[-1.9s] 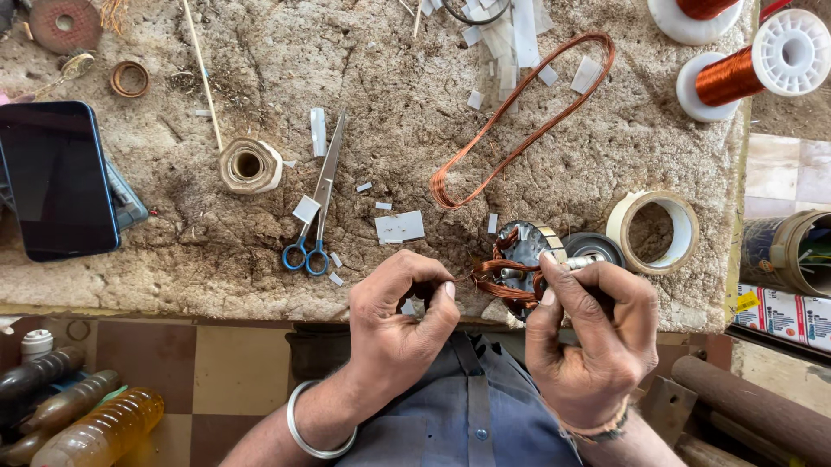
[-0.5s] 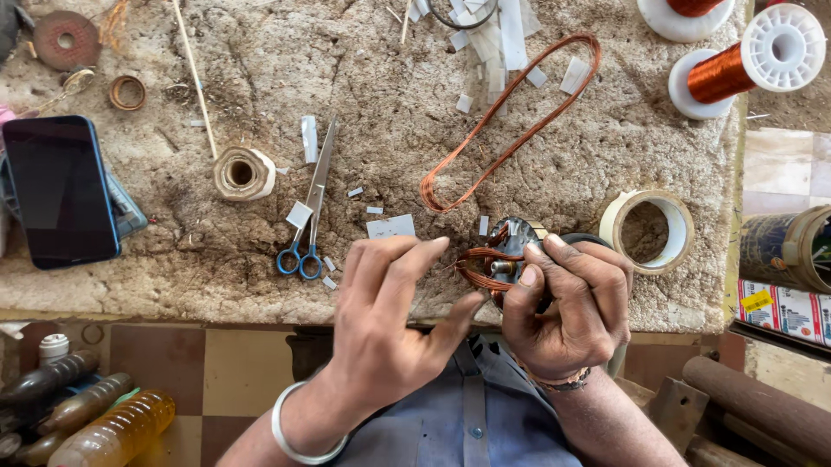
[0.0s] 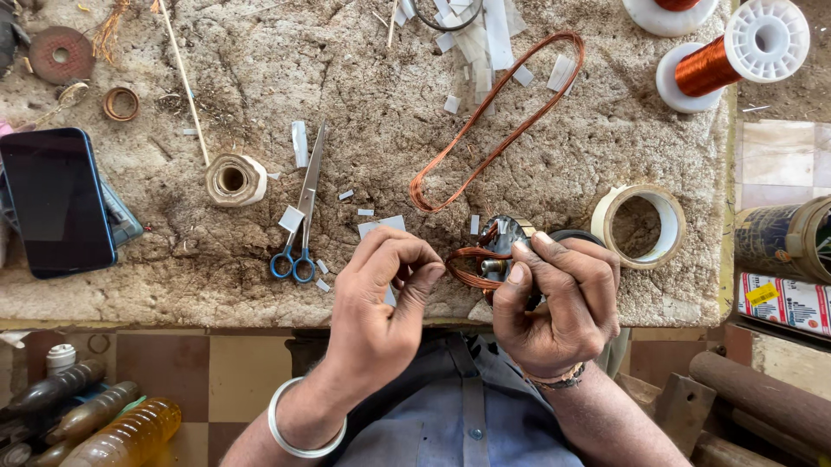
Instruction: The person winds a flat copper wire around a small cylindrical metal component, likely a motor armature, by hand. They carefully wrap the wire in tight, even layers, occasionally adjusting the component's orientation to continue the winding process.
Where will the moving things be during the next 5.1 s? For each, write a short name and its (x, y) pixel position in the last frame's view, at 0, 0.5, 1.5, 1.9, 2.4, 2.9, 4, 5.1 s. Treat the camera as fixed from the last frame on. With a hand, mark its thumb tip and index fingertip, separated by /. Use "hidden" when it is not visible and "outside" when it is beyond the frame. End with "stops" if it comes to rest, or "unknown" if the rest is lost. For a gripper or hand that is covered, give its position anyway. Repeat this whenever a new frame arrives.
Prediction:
small copper wire coil: (473, 267) (473, 266) (471, 265) (469, 270) (471, 266) (487, 263) (475, 282) (497, 277)
left hand: (436, 267)/(427, 266) (303, 250)/(317, 251) (438, 278)/(425, 264) (413, 267)/(409, 265) (277, 209)/(255, 204) (493, 275)/(503, 272) (477, 300)/(485, 283) (478, 302)/(492, 278)
right hand: (524, 257)/(523, 243) (522, 257)/(523, 243) (524, 258)/(522, 243) (522, 257)/(521, 245) (522, 256)/(521, 243) (548, 269)/(563, 242) (530, 268)/(530, 249) (509, 290)/(515, 231)

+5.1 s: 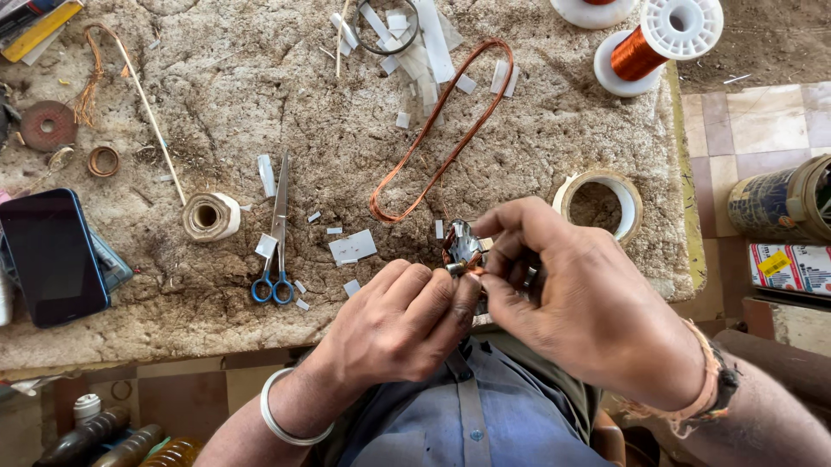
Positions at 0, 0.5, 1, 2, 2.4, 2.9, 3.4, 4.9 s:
small copper wire coil: (474, 275) (489, 275) (486, 285) (479, 282) (474, 280) (478, 273) (489, 267) (490, 255)
left hand: (460, 302)/(468, 277) (468, 315)/(476, 283) (469, 290)/(463, 262) (461, 271)/(463, 262) (456, 319)/(466, 295) (457, 317)/(470, 290) (463, 317)/(480, 288) (467, 290)/(485, 271)
right hand: (486, 287)/(486, 229) (513, 282)/(515, 250) (505, 290)/(514, 270) (482, 309)/(516, 276) (489, 303)/(516, 270) (504, 318)/(486, 282) (515, 327)/(499, 291) (513, 293)/(511, 270)

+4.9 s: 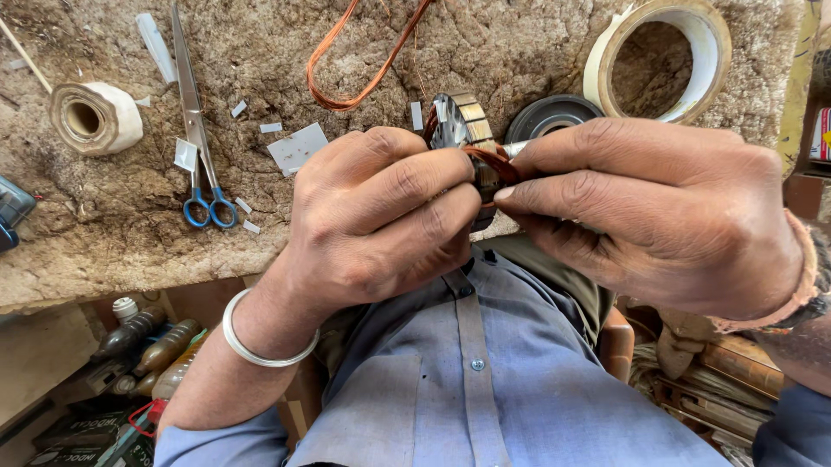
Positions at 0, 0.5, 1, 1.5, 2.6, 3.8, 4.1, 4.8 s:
small copper wire coil: (488, 163) (480, 154) (482, 166) (478, 179) (484, 181) (481, 186) stops
left hand: (459, 210)/(479, 189) (453, 212)/(462, 198) (458, 228)/(466, 197) (461, 229)/(456, 209) (465, 200)/(464, 189) (458, 200)/(466, 186) (449, 209)/(465, 187) (452, 202)/(466, 198)
right hand: (518, 212)/(516, 184) (510, 209)/(513, 174) (507, 209)/(518, 172) (514, 200)/(522, 132) (516, 185)/(534, 183) (503, 203)/(519, 189) (505, 201)/(512, 179) (508, 219)/(528, 168)

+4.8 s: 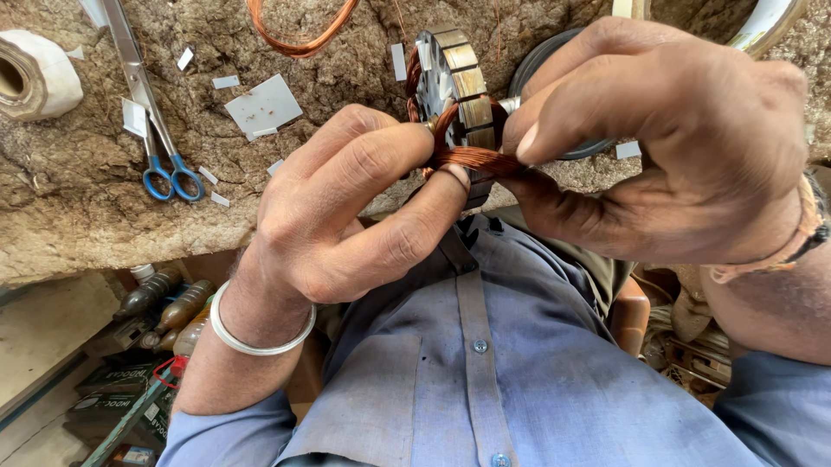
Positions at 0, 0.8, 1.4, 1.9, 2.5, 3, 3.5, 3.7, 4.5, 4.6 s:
metal motor armature with shaft: (456, 110) (452, 107) (446, 117) (451, 149) (464, 184) (472, 180) (475, 179) (473, 178) (469, 170) (468, 170)
small copper wire coil: (473, 158) (473, 151) (467, 162) (465, 190) (486, 220) (487, 208) (486, 204) (485, 205) (475, 185) (475, 180)
left hand: (444, 175)/(459, 172) (437, 163)/(438, 156) (444, 171)/(437, 130) (441, 202)/(447, 175) (452, 231)/(459, 219) (464, 238)/(452, 197) (468, 234)/(454, 196) (464, 215)/(468, 194) (468, 180)/(439, 185) (463, 180)/(439, 184)
right hand: (512, 192)/(536, 134) (504, 165)/(543, 123) (497, 166)/(529, 143) (503, 192)/(516, 171) (503, 216)/(513, 192) (507, 193)/(521, 177) (508, 197)/(513, 174) (508, 201)/(510, 178) (492, 189)/(507, 167) (490, 182)/(511, 160)

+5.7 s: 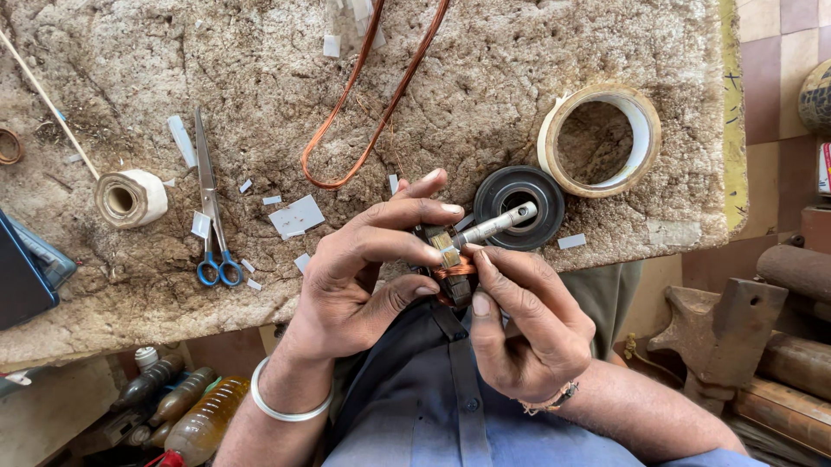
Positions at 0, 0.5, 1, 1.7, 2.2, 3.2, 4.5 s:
metal motor armature with shaft: (444, 252) (445, 254) (448, 250) (456, 245) (466, 247) (469, 241) (460, 259)
small copper wire coil: (456, 270) (454, 271) (457, 268) (468, 266) (476, 265) (482, 261) (477, 299)
left hand: (436, 290)/(434, 257) (438, 280)/(424, 277) (462, 274)/(439, 257) (473, 275)/(446, 273) (480, 267)/(457, 265) (474, 271)/(458, 257) (480, 311)/(452, 290)
right hand: (486, 285)/(485, 253) (481, 288)/(477, 257) (468, 279)/(480, 249) (480, 292)/(475, 247) (492, 278)/(490, 237) (495, 260)/(514, 241) (495, 310)/(503, 287)

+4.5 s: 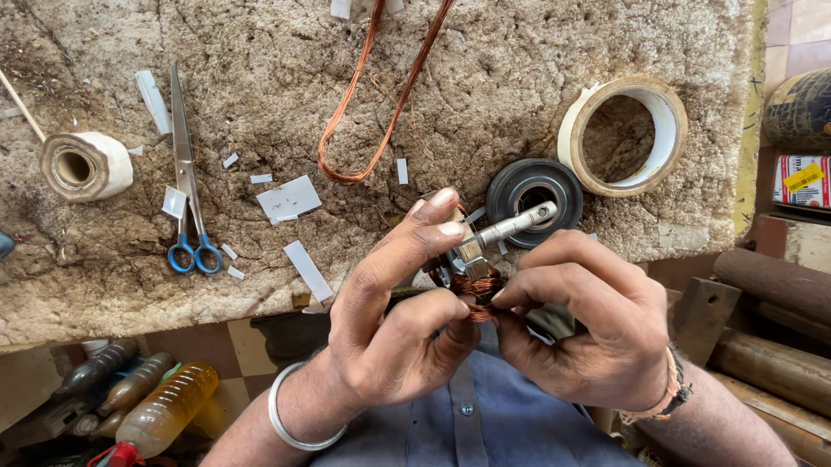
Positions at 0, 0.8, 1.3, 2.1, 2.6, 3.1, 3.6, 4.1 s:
left hand: (487, 312)/(457, 289) (479, 302)/(471, 304) (470, 284)/(463, 282) (467, 289)/(460, 281) (468, 295)/(464, 285) (458, 299)/(447, 225) (453, 290)/(447, 275) (452, 284)/(444, 282)
right hand: (495, 309)/(508, 286) (494, 308)/(496, 299) (508, 302)/(500, 273) (494, 278)/(501, 245) (488, 273)/(507, 248) (489, 274)/(504, 250) (480, 276)/(495, 251) (497, 275)/(497, 254)

